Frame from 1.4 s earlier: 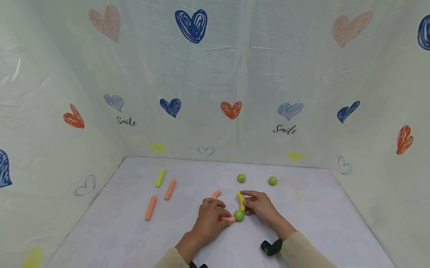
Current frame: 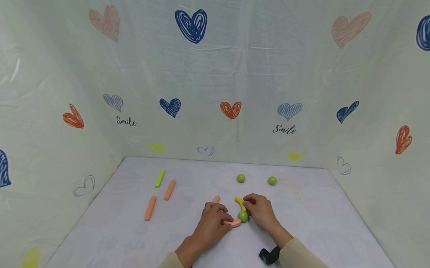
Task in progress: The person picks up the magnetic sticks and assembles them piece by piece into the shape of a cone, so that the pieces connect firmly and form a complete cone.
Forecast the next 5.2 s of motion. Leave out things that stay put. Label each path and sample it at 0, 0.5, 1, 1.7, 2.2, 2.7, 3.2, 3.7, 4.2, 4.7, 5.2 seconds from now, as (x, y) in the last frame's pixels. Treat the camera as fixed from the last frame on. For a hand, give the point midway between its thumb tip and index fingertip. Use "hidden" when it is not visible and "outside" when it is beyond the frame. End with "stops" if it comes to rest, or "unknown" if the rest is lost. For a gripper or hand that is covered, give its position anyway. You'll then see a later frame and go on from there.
green magnetic ball: (241, 178) (241, 178) (241, 178) (241, 178) (241, 178) (241, 178) (241, 178) (240, 178) (238, 180) (235, 184) (232, 186)
left hand: (231, 226) (230, 226) (230, 226) (226, 210) (226, 184) (234, 175) (240, 179) (238, 181) (238, 182) (236, 186) (233, 189)
right hand: (242, 203) (245, 204) (240, 216) (240, 218) (240, 218) (244, 220) stops

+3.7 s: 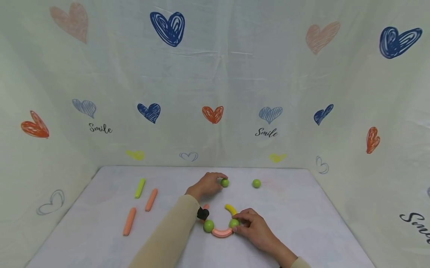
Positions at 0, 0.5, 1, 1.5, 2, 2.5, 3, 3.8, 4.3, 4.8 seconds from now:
pink curved magnetic stick: (206, 208) (206, 208) (206, 208) (206, 208) (206, 208) (206, 208) (206, 208) (205, 220) stops
green magnetic ball: (224, 182) (222, 185) (219, 189) (217, 191) (215, 192) (216, 193) (212, 199) (214, 203) (216, 204) (218, 205)
left hand: (222, 185) (223, 187) (221, 191) (218, 194) (216, 195) (216, 196) (212, 203) (214, 206) (216, 206) (218, 207)
right hand: (230, 226) (230, 226) (230, 226) (230, 226) (230, 226) (230, 226) (230, 225) (230, 225) (231, 213) (230, 213)

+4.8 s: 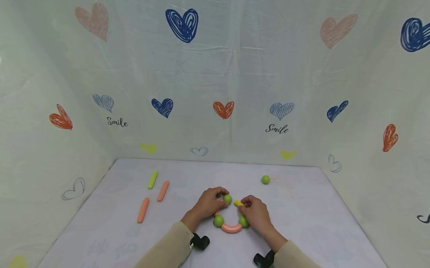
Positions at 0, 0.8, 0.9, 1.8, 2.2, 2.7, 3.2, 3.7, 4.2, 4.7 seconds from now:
yellow curved magnetic stick: (241, 205) (239, 202) (238, 202) (236, 199) stops
pink curved magnetic stick: (232, 229) (235, 228) (235, 228) (233, 222) stops
green magnetic ball: (243, 221) (244, 218) (244, 218) (242, 210) stops
pink straight magnetic stick: (163, 191) (163, 191) (163, 191) (163, 191) (163, 191) (163, 191) (163, 191) (166, 191) (173, 191) (173, 192)
left hand: (227, 201) (228, 202) (228, 202) (222, 198) (217, 196) (193, 189) (167, 186) (167, 189) (170, 191) (171, 195)

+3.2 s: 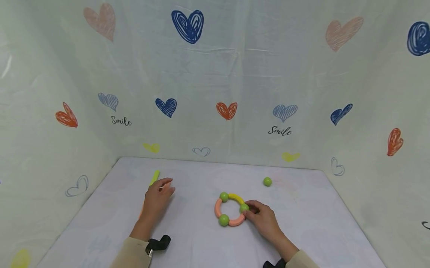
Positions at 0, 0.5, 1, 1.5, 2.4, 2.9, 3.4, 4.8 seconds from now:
pink straight magnetic stick: (166, 188) (168, 191) (174, 191) (175, 192) (177, 191) (178, 185) (180, 185) (222, 186)
left hand: (169, 185) (168, 189) (172, 191) (173, 194) (174, 192) (174, 188) (177, 187) (221, 188)

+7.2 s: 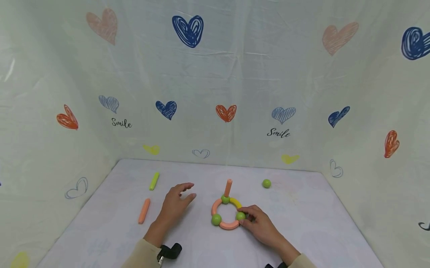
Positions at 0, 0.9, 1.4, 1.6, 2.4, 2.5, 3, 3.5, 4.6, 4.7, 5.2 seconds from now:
pink curved magnetic stick: (215, 206) (215, 206) (215, 206) (215, 206) (215, 206) (215, 206) (215, 206) (217, 203) (220, 199) stops
pink straight magnetic stick: (228, 188) (228, 188) (228, 188) (228, 188) (228, 188) (228, 188) (228, 188) (232, 188) (236, 188) stops
pink straight magnetic stick: (144, 211) (144, 210) (145, 210) (147, 209) (146, 209) (146, 208) (146, 202) (155, 201) (197, 195) (202, 195) (213, 197)
left hand: (191, 192) (143, 207) (143, 211) (143, 210) (140, 211) (141, 211) (141, 204) (151, 202) (196, 198) (200, 198) (213, 201)

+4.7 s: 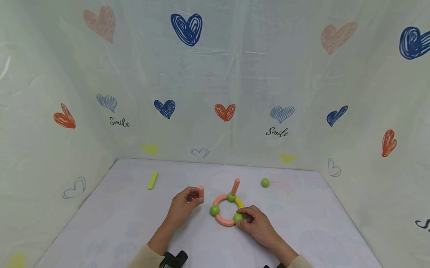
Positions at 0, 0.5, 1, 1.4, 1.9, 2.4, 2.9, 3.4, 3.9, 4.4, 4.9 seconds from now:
yellow curved magnetic stick: (240, 204) (240, 204) (240, 204) (240, 204) (240, 205) (240, 209) (240, 216) (237, 218) stops
pink curved magnetic stick: (224, 222) (224, 222) (224, 222) (224, 222) (223, 222) (224, 223) (218, 222) (214, 218) (212, 214) stops
green magnetic ball: (238, 218) (238, 218) (238, 218) (238, 218) (238, 220) (238, 220) (232, 224) (225, 225) (221, 224) stops
green magnetic ball: (214, 211) (214, 211) (214, 211) (216, 211) (215, 211) (215, 211) (214, 208) (213, 204) stops
green magnetic ball: (231, 197) (231, 197) (231, 197) (231, 197) (232, 198) (232, 198) (233, 201) (234, 204) stops
pink straight magnetic stick: (235, 187) (235, 187) (235, 187) (235, 187) (236, 187) (236, 187) (238, 191) (239, 195) (239, 197) stops
pink straight magnetic stick: (201, 194) (212, 197) (216, 199) (216, 199) (215, 199) (215, 200) (214, 196) (215, 193) stops
left hand: (199, 197) (212, 200) (215, 203) (215, 206) (215, 209) (214, 210) (212, 208) (210, 204) (211, 200) (205, 197) (172, 181)
right hand: (234, 221) (234, 221) (234, 221) (234, 221) (236, 212) (234, 195) (232, 201) (234, 206) stops

